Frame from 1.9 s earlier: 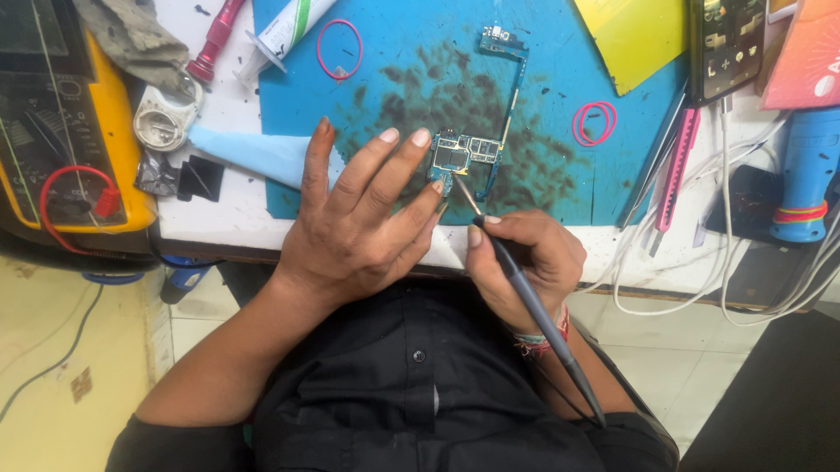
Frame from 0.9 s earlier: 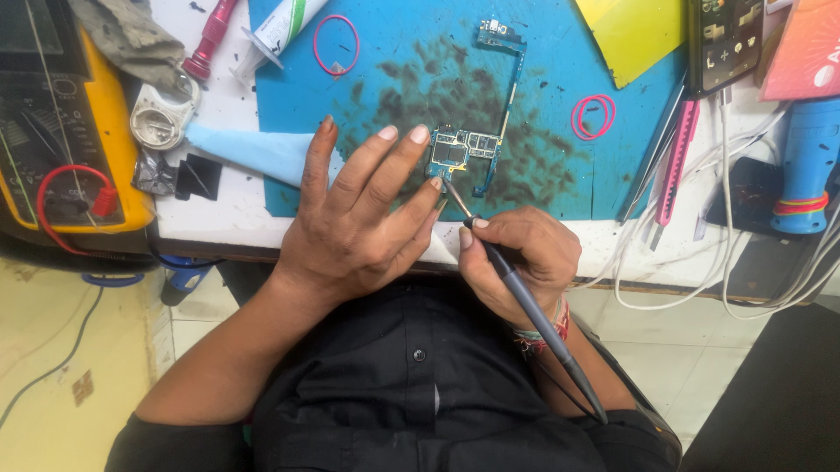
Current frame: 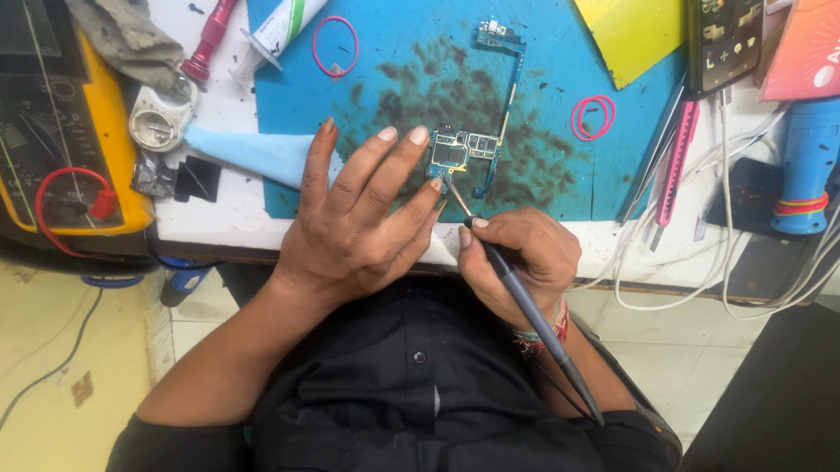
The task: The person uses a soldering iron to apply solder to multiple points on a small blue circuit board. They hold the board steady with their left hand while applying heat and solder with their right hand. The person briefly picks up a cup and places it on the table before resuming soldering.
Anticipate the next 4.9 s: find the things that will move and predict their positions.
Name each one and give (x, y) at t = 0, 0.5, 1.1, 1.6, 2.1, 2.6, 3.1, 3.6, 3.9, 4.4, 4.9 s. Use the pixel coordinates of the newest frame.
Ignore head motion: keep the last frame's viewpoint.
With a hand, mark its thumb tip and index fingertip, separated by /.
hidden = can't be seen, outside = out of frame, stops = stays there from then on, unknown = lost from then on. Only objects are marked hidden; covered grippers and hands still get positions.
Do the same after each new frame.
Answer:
gray soldering iron: (516, 291) (519, 289) (554, 281) (530, 326) (541, 298) (535, 291) stops
left hand: (433, 214)/(430, 187) (436, 214)/(430, 189) (433, 221)/(431, 165) (431, 218)/(438, 160) (431, 217)/(428, 187) (430, 217)/(427, 202) (435, 213)/(429, 201) stops
right hand: (468, 232)/(481, 227) (467, 230)/(482, 224) (520, 230)/(540, 221) (516, 265)/(518, 255) (485, 239)/(505, 228) (478, 237)/(500, 232) stops

